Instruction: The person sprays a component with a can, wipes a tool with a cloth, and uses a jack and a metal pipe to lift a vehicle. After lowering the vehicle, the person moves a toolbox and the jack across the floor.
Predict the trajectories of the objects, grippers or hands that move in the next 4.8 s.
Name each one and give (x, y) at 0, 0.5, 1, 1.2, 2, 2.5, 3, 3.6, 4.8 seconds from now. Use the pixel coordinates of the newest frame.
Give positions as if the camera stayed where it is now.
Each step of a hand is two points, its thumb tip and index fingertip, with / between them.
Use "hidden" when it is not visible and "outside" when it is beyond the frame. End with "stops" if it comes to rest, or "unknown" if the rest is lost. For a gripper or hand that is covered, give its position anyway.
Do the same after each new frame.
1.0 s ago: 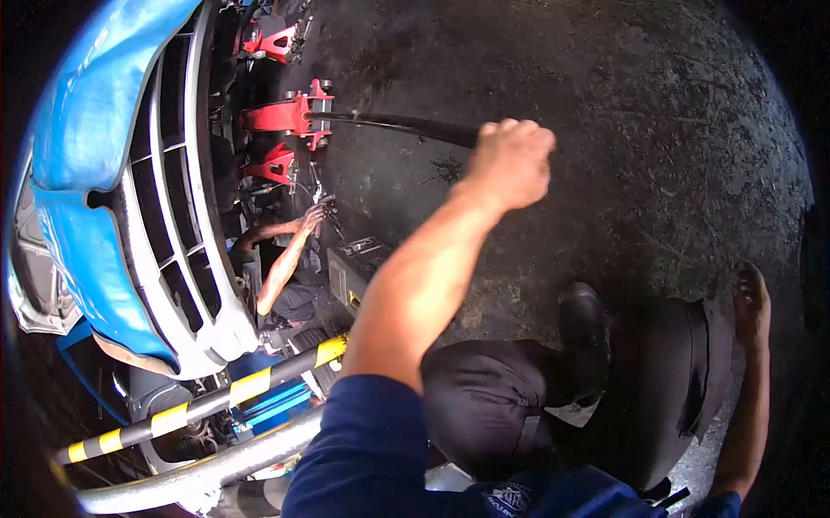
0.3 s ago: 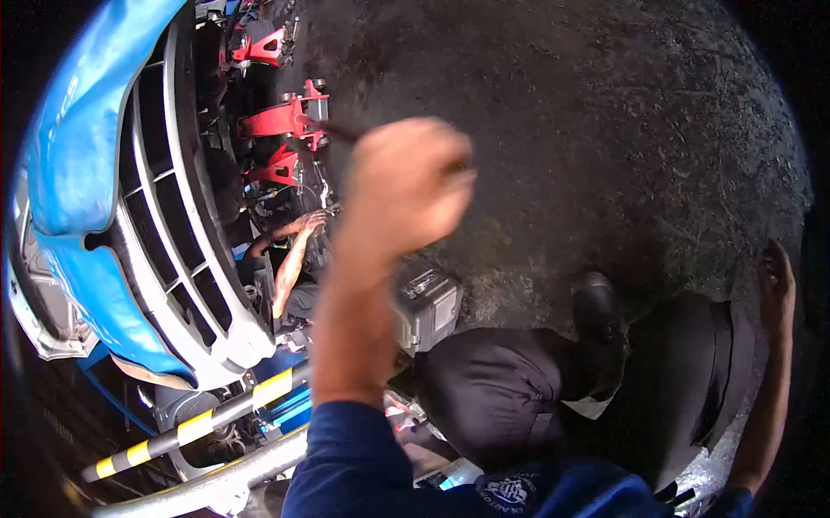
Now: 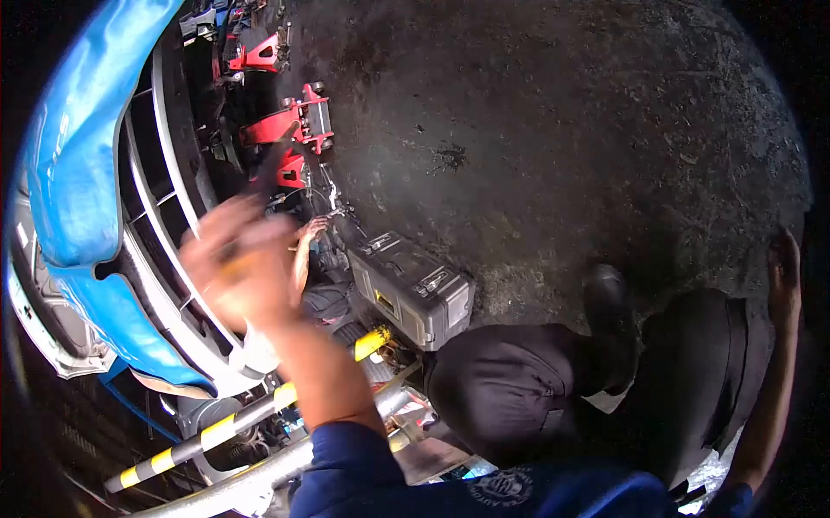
long black metal jack handle pipe: (267, 176) (254, 190) (425, 133) (354, 160) (392, 154) (365, 191) (351, 186) (367, 158) (389, 139)
left hand: (288, 213)/(265, 215) (261, 256)/(231, 249) (543, 166)/(549, 149) (440, 218)/(443, 195) (506, 206)/(513, 171) (424, 375)/(407, 361) (448, 416)/(437, 407) (410, 318)/(398, 318) (405, 353)/(406, 337)
right hand: (776, 254)/(784, 228) (780, 255)/(786, 227) (775, 252)/(782, 227) (770, 250)/(776, 225) (769, 225)/(771, 199) (508, 214)/(473, 151) (467, 214)/(426, 168) (479, 200)/(419, 149) (746, 470)/(746, 473)

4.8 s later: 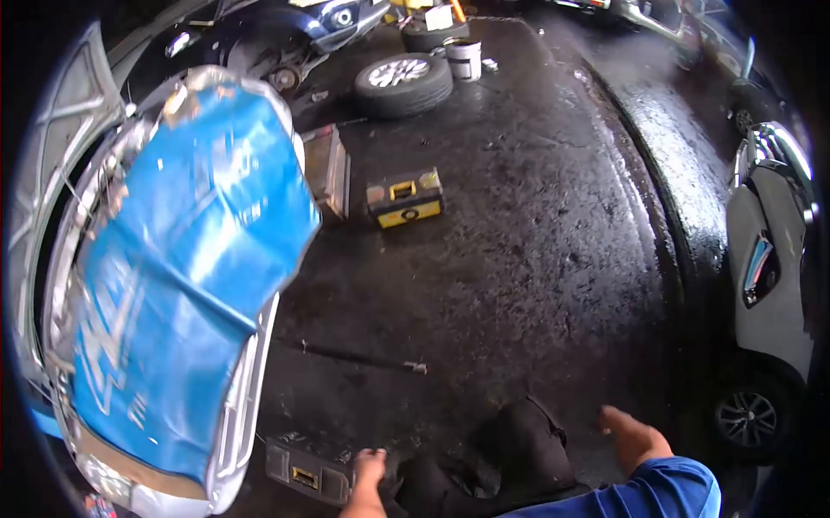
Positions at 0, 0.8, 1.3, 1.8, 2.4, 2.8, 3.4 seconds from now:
left hand: (383, 448)/(374, 450) (370, 337)/(359, 347) (359, 103)/(347, 118) (365, 114)/(368, 121) (309, 93)/(308, 100) (297, 90)/(300, 96) (288, 72)/(292, 76)
right hand: (591, 425)/(595, 426) (574, 225)/(575, 223) (579, 106)/(580, 112) (479, 50)/(482, 52) (334, 50)/(337, 50) (280, 77)/(280, 78) (260, 84)/(261, 89)

